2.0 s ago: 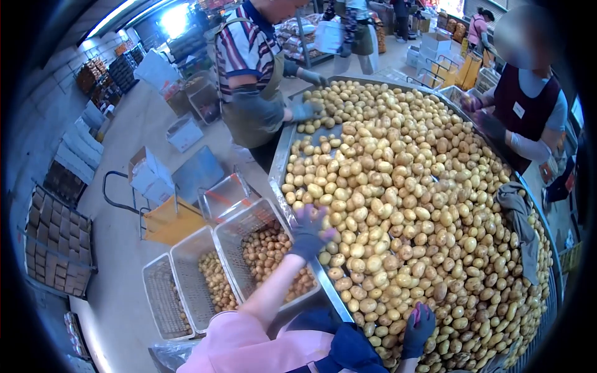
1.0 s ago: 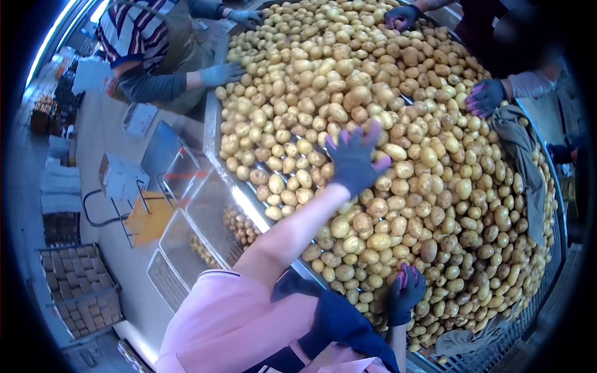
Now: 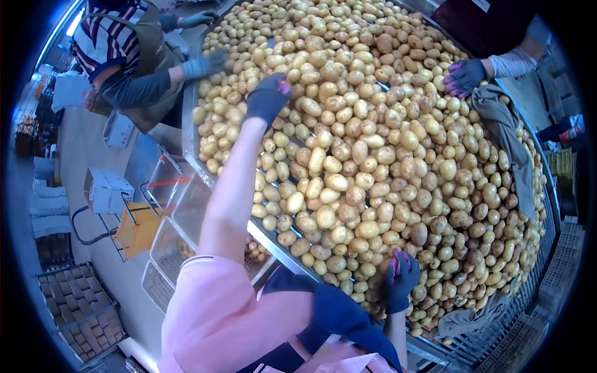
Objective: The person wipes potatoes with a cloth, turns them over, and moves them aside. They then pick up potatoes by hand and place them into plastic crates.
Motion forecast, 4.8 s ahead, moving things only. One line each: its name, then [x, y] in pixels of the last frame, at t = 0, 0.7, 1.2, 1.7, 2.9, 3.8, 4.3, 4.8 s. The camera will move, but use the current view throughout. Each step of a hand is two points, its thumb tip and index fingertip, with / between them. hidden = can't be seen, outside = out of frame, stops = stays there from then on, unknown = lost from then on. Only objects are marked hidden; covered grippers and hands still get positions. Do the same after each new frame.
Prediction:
handful of yellow potatoes: [284, 88] [317, 111] [385, 126] [339, 174] [260, 238] hidden hidden hidden
left hand: [288, 85]/[283, 81] [315, 110]/[321, 99] [388, 129]/[381, 114] [350, 176]/[350, 156] [251, 244]/[254, 211] [385, 137]/[377, 128] [220, 219]/[220, 219] [229, 170]/[229, 163]
right hand: [393, 262]/[397, 251] [393, 263]/[400, 253] [392, 266]/[401, 253] [400, 254]/[408, 238] [392, 242]/[393, 225] [386, 255]/[389, 244] stops

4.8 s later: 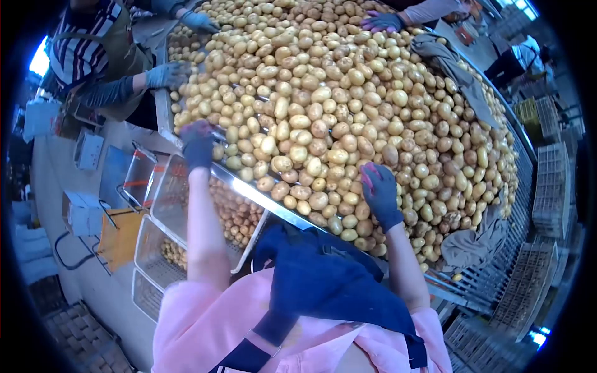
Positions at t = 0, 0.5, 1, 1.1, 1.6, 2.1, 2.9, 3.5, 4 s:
left hand: [204, 131]/[203, 125] [344, 182]/[338, 156] [254, 104]/[249, 91] [259, 123]/[256, 110] [249, 144]/[245, 130] [268, 153]/[267, 141] [237, 182]/[246, 172] [320, 198]/[321, 178] [267, 113]/[267, 104]
right hand: [365, 180]/[364, 168] [357, 190]/[361, 172] [340, 217]/[340, 192] [336, 194]/[338, 170] [377, 177]/[378, 160] [361, 196]/[357, 184] [341, 170]/[343, 152] [329, 214]/[333, 187] [352, 167]/[359, 149]

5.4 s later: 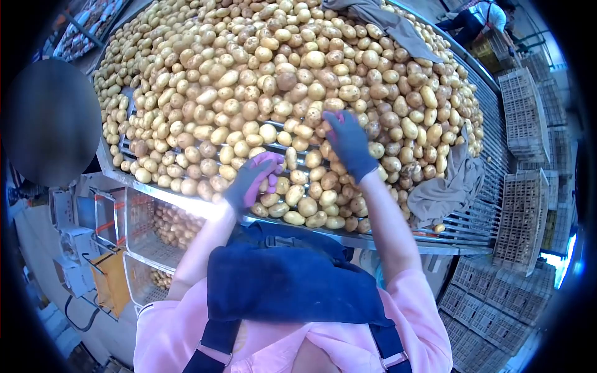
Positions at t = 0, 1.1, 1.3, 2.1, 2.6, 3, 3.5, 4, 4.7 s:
handful of small potatoes: [265, 184] [274, 186] [276, 186] [198, 183] hidden hidden hidden hidden hidden
brownish potato: hidden hidden hidden hidden hidden hidden [327, 121] [289, 133] [179, 204]
right hand: [326, 134]/[323, 118] [341, 144]/[348, 121] [314, 155]/[314, 139] [253, 165]/[243, 143] [298, 162]/[295, 150] [344, 139]/[342, 128] [326, 123]/[326, 115] [288, 151]/[303, 103] [211, 190]/[194, 176]

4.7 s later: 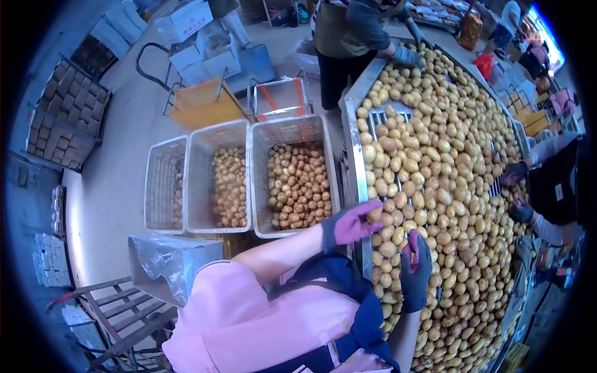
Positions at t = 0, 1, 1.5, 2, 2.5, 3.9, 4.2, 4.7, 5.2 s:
large tan potato: hidden hidden hidden hidden hidden hidden [457, 156] [480, 188] [464, 200]
left hand: [370, 212]/[381, 205] [407, 223]/[413, 197] [409, 141]/[408, 135] [435, 192]/[434, 189] [362, 152]/[362, 145] [472, 170]/[475, 169] [469, 173]/[470, 164] [475, 204]/[483, 160] [462, 204]/[469, 174]
right hand: [407, 250]/[414, 233] [392, 281]/[415, 264] [418, 264]/[433, 250] [458, 254]/[474, 243] [414, 282]/[433, 266] [446, 286]/[457, 281] stops

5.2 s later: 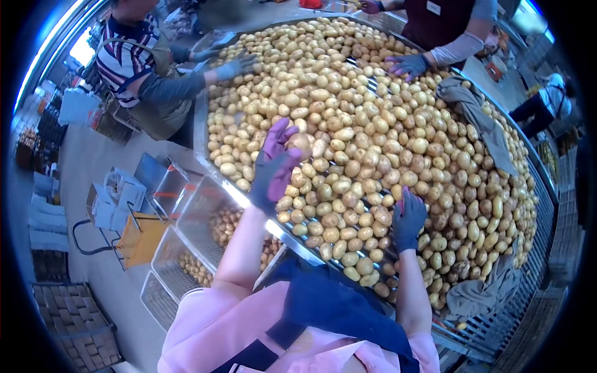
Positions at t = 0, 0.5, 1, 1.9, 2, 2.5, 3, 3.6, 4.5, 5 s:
large tan potato: [299, 146] [293, 172] hidden hidden hidden hidden hidden hidden hidden hidden
left hand: [296, 153]/[286, 122] [304, 185]/[279, 149] [221, 205]/[223, 197] [222, 193]/[221, 190] [250, 193]/[252, 185] [344, 210]/[350, 202] [277, 177]/[269, 170] [247, 147]/[247, 138] [173, 167]/[162, 164] [272, 185]/[256, 170]
right hand: [400, 203]/[405, 188] [400, 203]/[406, 187] [400, 203]/[405, 188] [399, 205]/[405, 191] [398, 205]/[405, 190] [399, 206]/[405, 190] [399, 207]/[404, 192] [399, 206]/[405, 190] [398, 207]/[405, 190] [393, 213]/[402, 196]

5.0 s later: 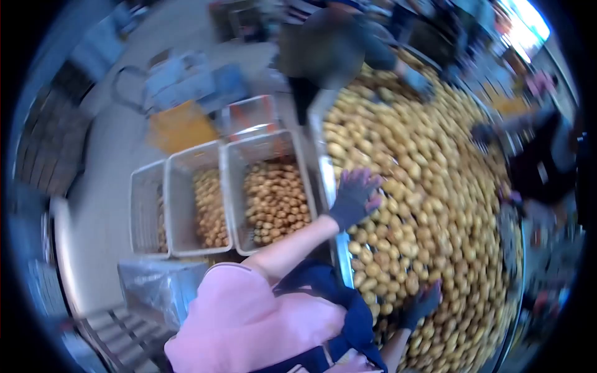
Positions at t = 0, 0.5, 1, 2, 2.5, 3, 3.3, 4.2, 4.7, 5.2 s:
oval yellow potato: hidden hidden hidden hidden [449, 241] [397, 224] [307, 189] hidden hidden hidden
potato with a dark blemish: hidden hidden hidden [466, 240] [455, 265] [445, 263] [425, 269] hidden hidden hidden
left hand: [375, 200]/[373, 178] [386, 265]/[402, 237] [422, 167]/[420, 152] [454, 243]/[464, 248] [442, 252]/[458, 236] [392, 232]/[405, 209] [312, 196]/[316, 182] [307, 188]/[314, 180] [391, 222]/[390, 214] [411, 290]/[428, 285]
right hand: [421, 287]/[436, 280] [380, 276]/[404, 265] [433, 262]/[440, 252] [467, 249]/[471, 242] [449, 265]/[459, 261] [435, 268]/[457, 248] [414, 271]/[431, 254] [397, 315]/[409, 307] [394, 333]/[405, 328] [384, 327]/[396, 318]

